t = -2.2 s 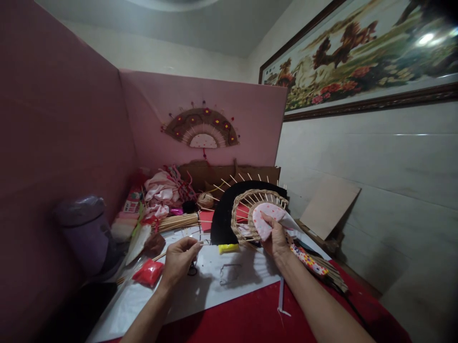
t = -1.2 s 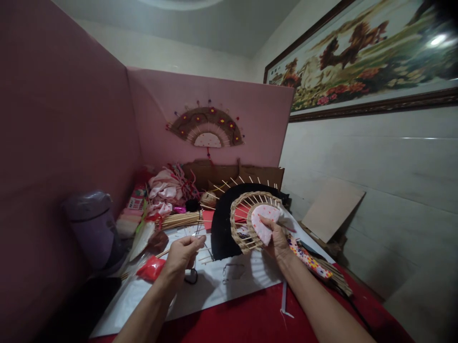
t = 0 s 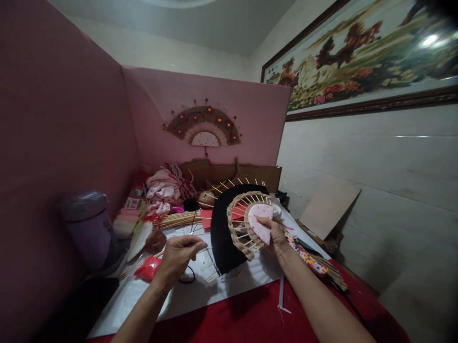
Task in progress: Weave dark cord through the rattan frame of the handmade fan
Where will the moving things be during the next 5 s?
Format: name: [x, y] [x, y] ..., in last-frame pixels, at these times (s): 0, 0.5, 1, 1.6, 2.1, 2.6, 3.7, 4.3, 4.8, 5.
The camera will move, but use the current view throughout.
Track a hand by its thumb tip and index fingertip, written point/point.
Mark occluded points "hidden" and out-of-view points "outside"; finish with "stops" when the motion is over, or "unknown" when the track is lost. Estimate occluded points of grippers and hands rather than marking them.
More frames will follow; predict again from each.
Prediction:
black woven fan with pink center: [240, 209] [239, 211] [237, 215] [232, 221] [230, 227] [236, 222] [234, 229] [233, 231] stops
dark cord: [206, 247] [205, 247] [198, 240] [201, 244] [196, 248] [206, 249] [195, 238] [195, 241] stops
left hand: [207, 242]/[205, 246] [211, 244]/[208, 252] [201, 239]/[197, 245] [199, 243]/[203, 247] [200, 244]/[199, 248] [213, 249]/[213, 255] [197, 238]/[198, 238] [194, 241]/[199, 239] [194, 244]/[201, 240] [192, 241]/[197, 240]
right hand: [256, 218]/[254, 214] [257, 217]/[253, 214] [255, 220]/[253, 215] [252, 225]/[250, 218] [253, 227]/[248, 222] [256, 221]/[249, 216] [257, 226]/[248, 222] [256, 230]/[248, 226] [256, 231]/[249, 229] [256, 233]/[250, 230]

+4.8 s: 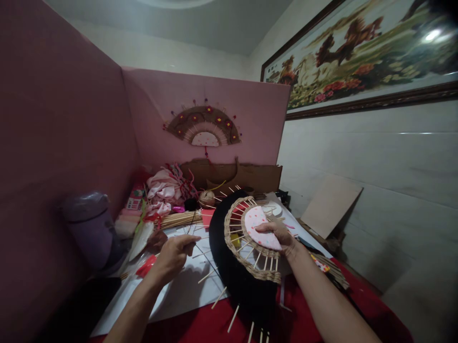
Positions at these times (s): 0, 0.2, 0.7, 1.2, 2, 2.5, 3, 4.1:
black woven fan with pink center: [233, 230] [233, 233] [233, 238] [232, 237] [231, 234] [230, 235] [226, 237] [226, 237]
dark cord: [195, 243] [193, 241] [196, 243] [201, 245] [194, 245] [192, 256] [194, 251] [199, 248]
left hand: [195, 243]/[203, 240] [194, 240]/[198, 239] [199, 238]/[200, 244] [205, 245]/[203, 256] [198, 242]/[196, 243] [192, 255]/[190, 258] [195, 248]/[194, 255] [198, 247]/[196, 253]
right hand: [257, 230]/[250, 228] [257, 232]/[251, 229] [262, 234]/[251, 231] [260, 233]/[251, 231] [253, 229]/[247, 226] [251, 222]/[254, 232] [233, 230]/[231, 234] [204, 246]/[204, 248]

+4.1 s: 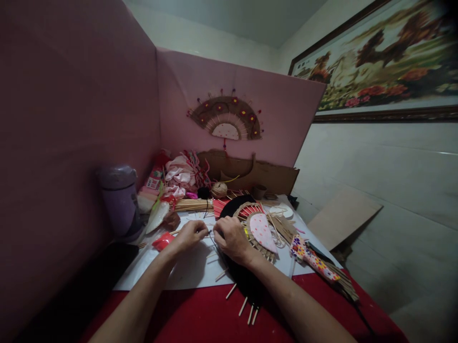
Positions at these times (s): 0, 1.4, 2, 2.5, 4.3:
black woven fan with pink center: [244, 224] [244, 224] [244, 224] [247, 224] [258, 222]
dark cord: [210, 232] [204, 227] [206, 245] [211, 242] [219, 229]
left hand: [210, 231]/[207, 237] [194, 223]/[196, 228] [207, 226]/[209, 228] [206, 238]/[214, 238] [221, 228]/[216, 232]
right hand: [215, 232]/[215, 233] [220, 231]/[218, 232] [271, 217]/[270, 221] [261, 220]/[265, 223] [269, 213]/[262, 211]

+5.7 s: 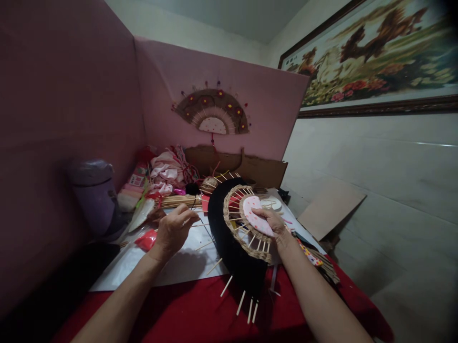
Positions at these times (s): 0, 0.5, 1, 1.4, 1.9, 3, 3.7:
black woven fan with pink center: hidden [230, 220] [230, 221] [229, 223] [227, 227] [232, 229] [228, 233]
dark cord: [198, 216] [199, 220] [200, 221] [196, 218] [195, 219] [198, 220] [187, 210]
left hand: [197, 217]/[197, 220] [197, 218]/[196, 222] [201, 220]/[199, 222] [197, 217]/[195, 217] [196, 216]/[191, 218] [199, 222]/[197, 222] [187, 208]/[186, 210]

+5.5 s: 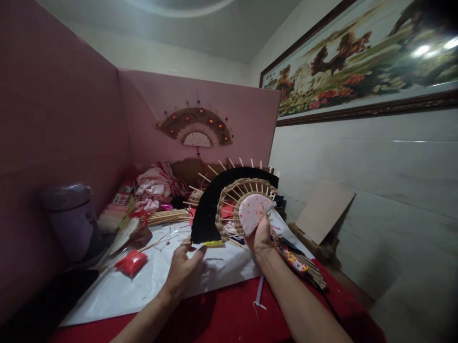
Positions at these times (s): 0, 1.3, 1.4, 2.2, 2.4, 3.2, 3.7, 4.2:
black woven fan with pink center: [235, 192] [241, 194] [241, 194] [240, 195] [234, 195] [216, 205] [206, 225] [193, 223]
dark cord: [189, 224] [189, 224] [189, 224] [189, 224] [189, 224] hidden hidden [229, 216]
right hand: [262, 207]/[252, 201] [263, 209]/[254, 203] [263, 209]/[254, 203] [260, 212]/[248, 205] [252, 215]/[240, 209] [210, 248]/[206, 240] unknown

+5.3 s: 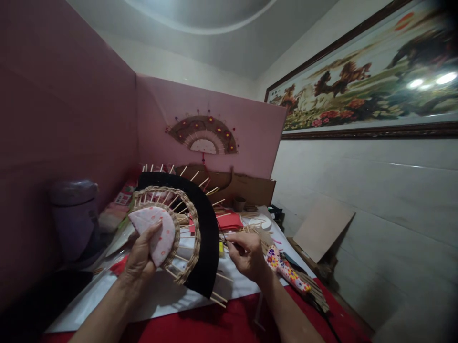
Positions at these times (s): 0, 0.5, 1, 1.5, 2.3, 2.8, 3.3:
black woven fan with pink center: [182, 212] [178, 211] [176, 211] [173, 208] [173, 207] stops
left hand: [163, 226]/[162, 220] [159, 225]/[160, 219] [156, 224]/[157, 218] [154, 223]/[153, 218] [164, 228]/[160, 217] [158, 224]/[156, 214] [158, 223]/[157, 213]
right hand: [228, 245]/[222, 244] [230, 237]/[224, 240] [221, 245]/[217, 250] [221, 246]/[219, 251] [230, 238]/[225, 236] [232, 235]/[231, 241] [218, 248]/[221, 256]

